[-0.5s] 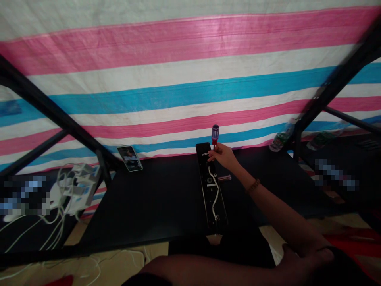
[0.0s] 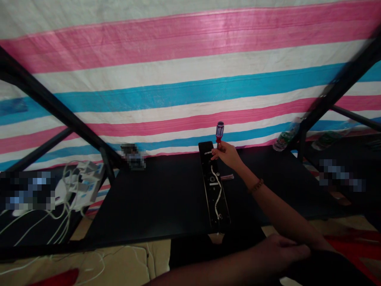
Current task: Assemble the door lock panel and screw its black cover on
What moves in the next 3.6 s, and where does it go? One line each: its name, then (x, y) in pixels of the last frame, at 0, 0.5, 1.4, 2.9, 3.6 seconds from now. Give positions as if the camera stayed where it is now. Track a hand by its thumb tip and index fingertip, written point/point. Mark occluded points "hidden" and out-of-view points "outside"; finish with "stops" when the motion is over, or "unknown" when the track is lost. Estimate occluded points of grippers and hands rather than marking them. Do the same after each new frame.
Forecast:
screwdriver with purple and red handle: (218, 141) (218, 144) (222, 146) (236, 184) (228, 176)
right hand: (211, 150)/(219, 152) (211, 151)/(218, 152) (213, 151)/(218, 153) (226, 165)/(222, 168) (218, 163)/(216, 168)

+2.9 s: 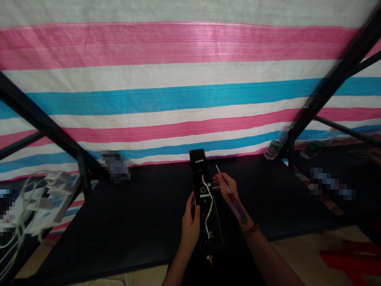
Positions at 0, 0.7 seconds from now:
screwdriver with purple and red handle: (230, 195) (222, 187)
left hand: (198, 205)/(193, 193) (195, 179)/(198, 180)
right hand: (219, 174)/(215, 178) (210, 172)/(208, 178)

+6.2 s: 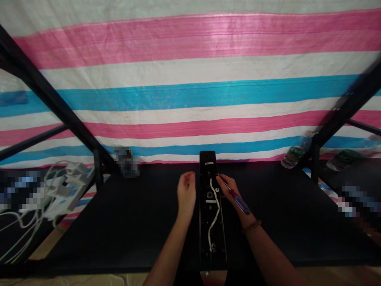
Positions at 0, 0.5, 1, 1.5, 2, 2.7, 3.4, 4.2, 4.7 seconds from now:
screwdriver with purple and red handle: (232, 192) (232, 191) (232, 195) (241, 193) (260, 187) (254, 189) (253, 188) (254, 189) (254, 192)
left hand: (197, 177)/(196, 174) (205, 186)/(206, 185) stops
right hand: (217, 177)/(215, 183) (216, 177)/(215, 182) (218, 176)/(217, 183) (233, 170)/(233, 168) (239, 174)/(228, 179) (235, 173)/(225, 178) stops

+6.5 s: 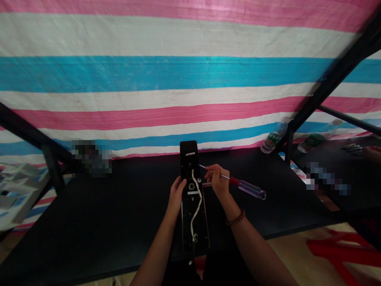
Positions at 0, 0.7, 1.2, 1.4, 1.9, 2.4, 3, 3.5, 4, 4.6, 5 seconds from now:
screwdriver with purple and red handle: (232, 180) (234, 181) (229, 166) (227, 167) (229, 167) (230, 169) (225, 172) (212, 131) (201, 123) (201, 121) (203, 120)
left hand: (186, 179)/(186, 177) (186, 179)/(187, 177) (185, 178)/(183, 174) (187, 178)/(186, 172) (169, 183)/(169, 181) (162, 187)/(162, 185) (190, 196)/(181, 181) (188, 195)/(180, 181) (188, 195)/(181, 181) stops
right hand: (215, 165)/(206, 170) (216, 166)/(207, 170) (218, 157)/(207, 168) (215, 158)/(205, 170) (218, 157)/(209, 165) (217, 158)/(210, 162) (207, 157)/(207, 154) (196, 132)/(198, 141) (192, 133)/(195, 139) (192, 134)/(195, 135) (196, 133)/(192, 134)

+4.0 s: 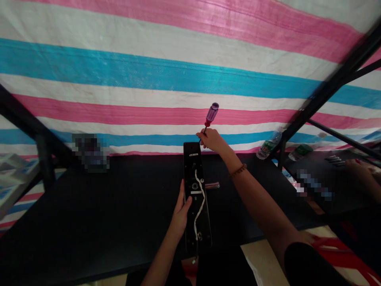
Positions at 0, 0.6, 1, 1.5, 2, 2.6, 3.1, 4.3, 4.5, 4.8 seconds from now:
screwdriver with purple and red handle: (207, 126) (206, 124) (208, 123) (202, 119) (205, 122) (205, 120) (209, 120) (209, 121) (217, 121) (222, 146)
left hand: (191, 194)/(182, 180) (190, 195)/(184, 180) (191, 195)/(184, 180) (191, 195)/(184, 180) (191, 195)/(184, 180) (191, 195)/(183, 181) (191, 195)/(183, 180) (191, 195)/(183, 180) (191, 195)/(184, 181) (184, 186)/(182, 176)
right hand: (197, 134)/(199, 140) (196, 135)/(200, 136) (200, 135)/(197, 135) (198, 132)/(197, 133) (200, 132)/(198, 132) (201, 128)/(199, 126) (204, 125)/(201, 123) (204, 126)/(201, 124) (207, 126)/(207, 125) (217, 145)/(214, 145)

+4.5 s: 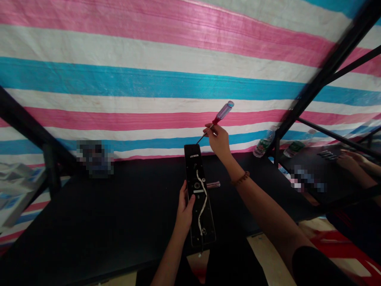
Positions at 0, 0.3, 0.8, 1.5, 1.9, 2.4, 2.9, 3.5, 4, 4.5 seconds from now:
screwdriver with purple and red handle: (214, 123) (220, 145) (238, 161) (233, 171) (237, 169) stops
black lock cover plate: (199, 192) (199, 192) (199, 192) (199, 192) (199, 192) (202, 191) (308, 162) (241, 211) (235, 200) (236, 195)
small brass plate: hidden hidden hidden hidden hidden hidden (197, 190) (198, 190) (196, 191) (178, 212)
left hand: (193, 194)/(186, 181) (187, 184)/(184, 176) (166, 184)/(164, 183) (167, 186)/(164, 189) (168, 197)/(163, 197) (174, 210)/(173, 209) (175, 210)/(175, 209) (198, 187)/(199, 180) (192, 189)/(192, 183) (178, 210)/(176, 204)
right hand: (206, 128)/(205, 128) (215, 145)/(213, 145) (229, 161)/(225, 163) (229, 175)/(228, 175) (210, 170)/(209, 164) (195, 163)/(193, 165) (328, 186)/(316, 181) (228, 181)/(224, 178) (225, 177)/(223, 178) (221, 172)/(218, 170)

